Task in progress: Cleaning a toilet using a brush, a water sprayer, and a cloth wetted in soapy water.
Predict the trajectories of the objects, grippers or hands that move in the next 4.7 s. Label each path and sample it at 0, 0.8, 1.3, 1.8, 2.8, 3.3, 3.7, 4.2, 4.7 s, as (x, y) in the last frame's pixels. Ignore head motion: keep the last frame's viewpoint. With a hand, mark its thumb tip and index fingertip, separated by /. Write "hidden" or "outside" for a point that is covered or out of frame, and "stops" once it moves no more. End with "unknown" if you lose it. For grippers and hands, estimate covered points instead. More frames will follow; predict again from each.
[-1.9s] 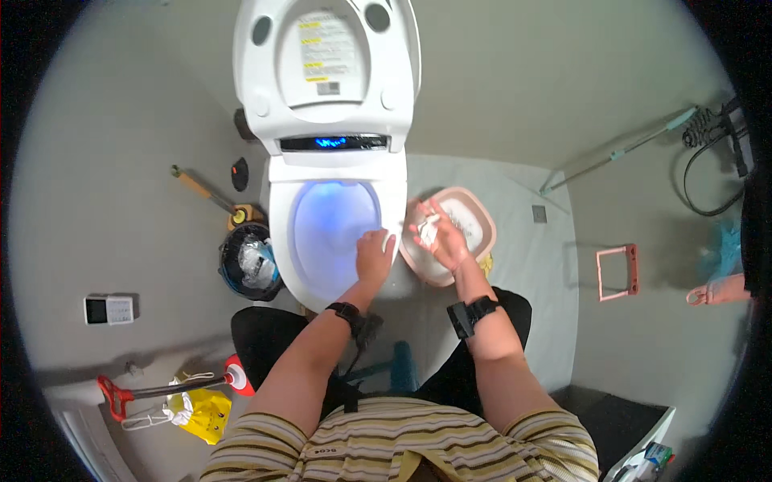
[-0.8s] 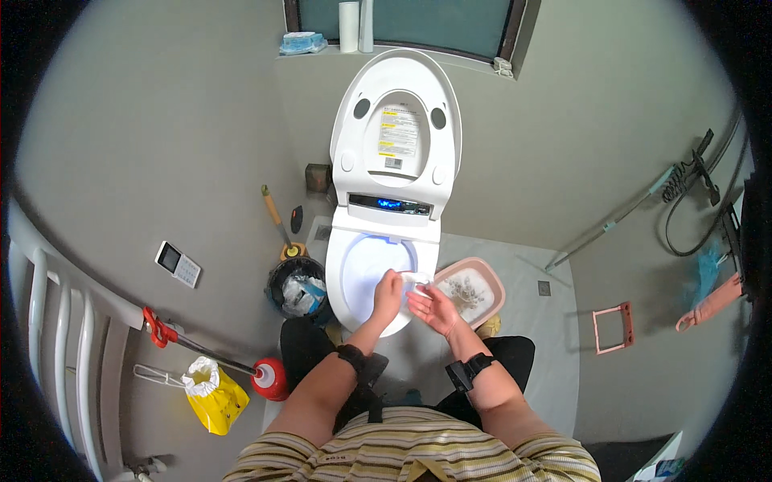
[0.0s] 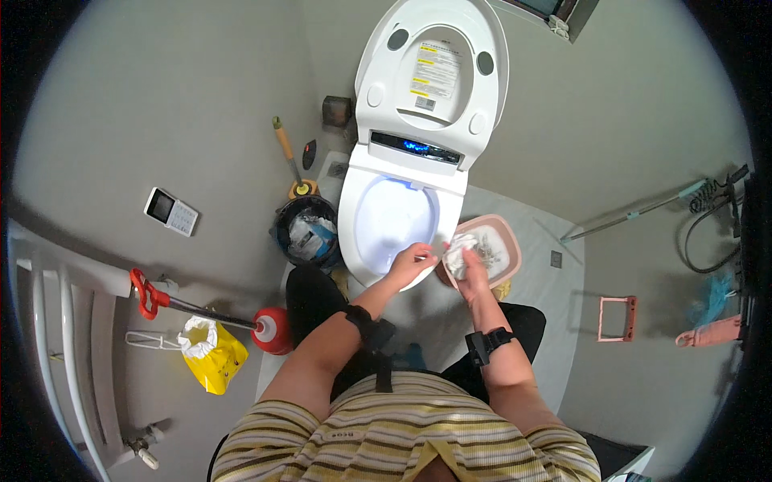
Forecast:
white cleaning cloth: (458, 253) (465, 201) (500, 36) (475, 200) (477, 105) (425, 28) (444, 52) outside (394, 31)
white toilet seat: (433, 72) (433, 72) (440, 68) (406, 169) (400, 218) stops
left hand: (441, 260)/(438, 248) (403, 221)/(403, 214) (392, 208)/(397, 205) (324, 191)/(327, 182) (388, 222)/(388, 217) (392, 222)/(392, 218) (399, 224)/(398, 219) stops
right hand: (463, 252)/(456, 246) (470, 203)/(478, 200) (500, 45)/(504, 42) (472, 205)/(469, 191) (483, 111)/(484, 113) (408, 46)/(418, 20) (448, 56)/(444, 44) outside (391, 38)/(395, 32)

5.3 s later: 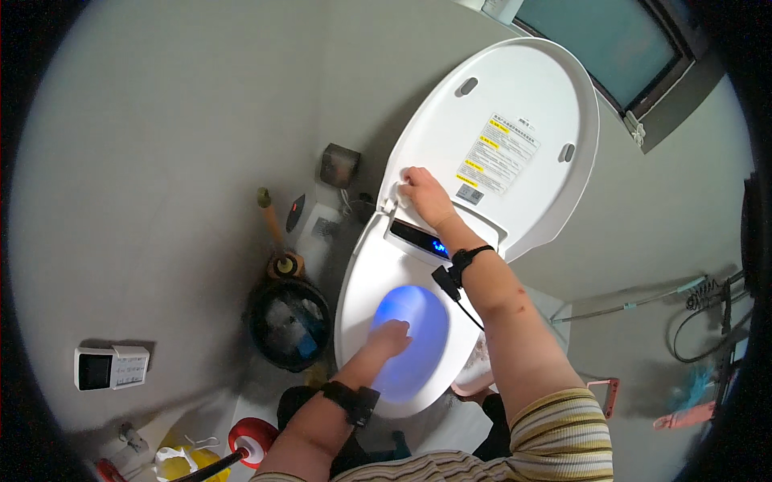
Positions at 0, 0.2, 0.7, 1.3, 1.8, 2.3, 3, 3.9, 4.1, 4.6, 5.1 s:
white cleaning cloth: (403, 192) (443, 207) (517, 182) (486, 92) (465, 43) (380, 163) (455, 106) (575, 112) (572, 129) (559, 158) (518, 226)
right hand: (406, 192)/(405, 181) (445, 206)/(446, 197) (523, 193)/(521, 182) (493, 105)/(495, 87) (471, 48)/(481, 54) (393, 171)/(381, 163) (460, 122)/(462, 109) (562, 118)/(576, 117) (560, 138)/(568, 141) (568, 163)/(564, 174) (510, 233)/(517, 232)

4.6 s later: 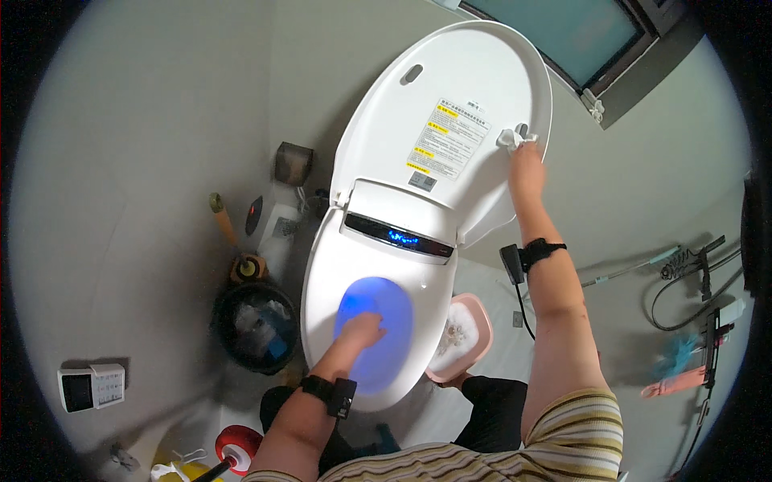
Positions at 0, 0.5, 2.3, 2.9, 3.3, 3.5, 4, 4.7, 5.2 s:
white cleaning cloth: (514, 139) (478, 209) (418, 152) (456, 141) (499, 77) (400, 114) (459, 40) (376, 115) (383, 181)
right hand: (523, 142)/(521, 155) (469, 217)/(477, 215) (434, 160)/(444, 153) (466, 146)/(467, 131) (501, 75)/(506, 74) (414, 129)/(411, 110) (465, 59)/(465, 35) (390, 141)/(376, 113) (389, 189)/(388, 184)

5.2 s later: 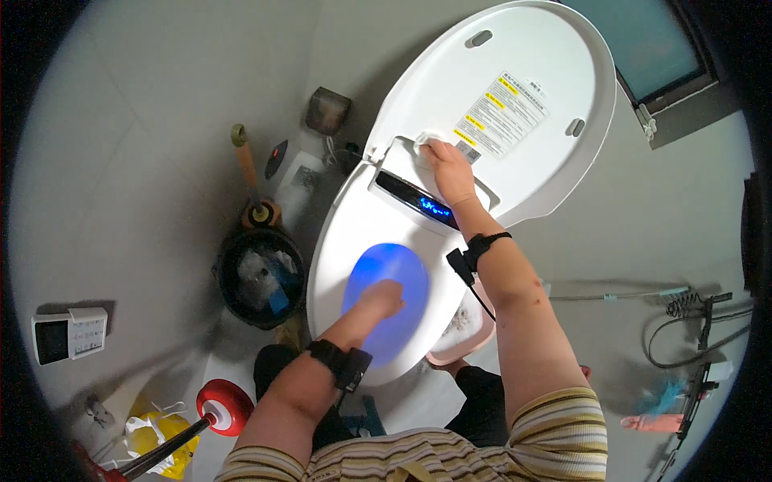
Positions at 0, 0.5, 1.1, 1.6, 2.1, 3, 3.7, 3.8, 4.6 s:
white cleaning cloth: (425, 145) (492, 193) (479, 203) (406, 159) (438, 209) (418, 223) (344, 299) (345, 305) (382, 362)
left hand: (403, 303)/(395, 296) (402, 302)/(396, 294) (401, 303)/(395, 295) (408, 293)/(404, 289) (403, 304)/(396, 295) (378, 266)/(372, 266) (347, 235)/(344, 236) (347, 236)/(344, 237) (329, 306)/(302, 293)
right hand: (429, 154)/(429, 149) (496, 201)/(492, 192) (438, 200)/(470, 186) (375, 178)/(383, 153) (433, 233)/(419, 216) (412, 252)/(415, 227) (329, 319)/(318, 316) (329, 329)/(319, 327) (385, 375)/(377, 372)

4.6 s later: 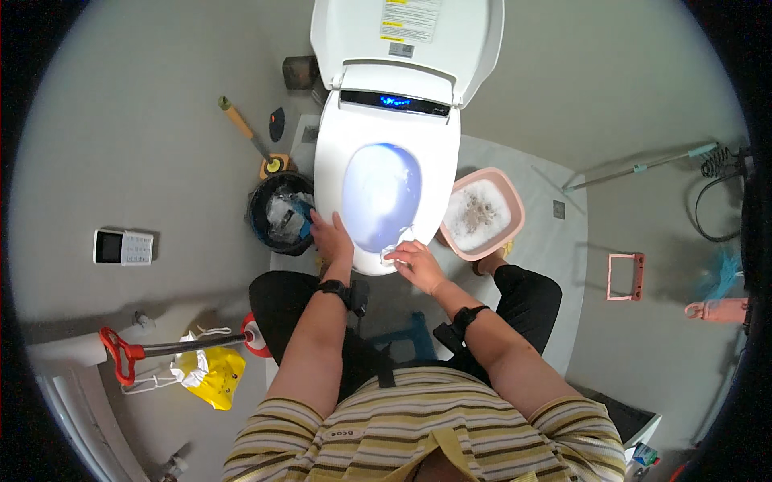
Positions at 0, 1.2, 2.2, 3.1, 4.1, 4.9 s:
white cleaning cloth: (393, 252) (449, 157) (458, 96) (457, 92) (463, 93) (456, 111)
left hand: (337, 214)/(314, 211) (325, 217)/(317, 229) stops
right hand: (400, 265)/(390, 262) (442, 170)/(458, 150) (454, 108)/(459, 107) (454, 105)/(457, 104) (475, 91)/(475, 92) (461, 115)/(464, 118)

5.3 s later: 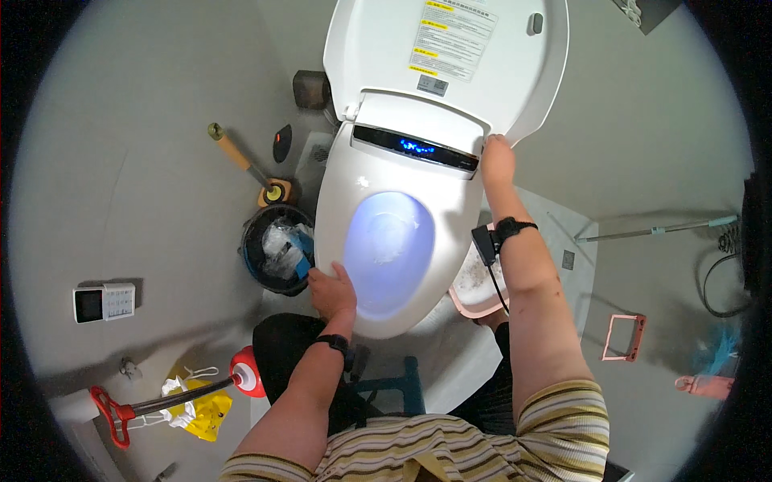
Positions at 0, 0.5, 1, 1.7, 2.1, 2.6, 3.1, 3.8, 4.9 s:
white cleaning cloth: (487, 141) (389, 110) (340, 107) (346, 111) (350, 103) (342, 107) hidden hidden (344, 122)
right hand: (491, 142)/(490, 141) (381, 140)/(388, 113) (345, 116)/(344, 112) (352, 115)/(353, 114) (354, 109)/(357, 101) (350, 106)/(348, 104) (343, 122)/(338, 116) (347, 114)/(342, 116) (337, 151)/(333, 130)

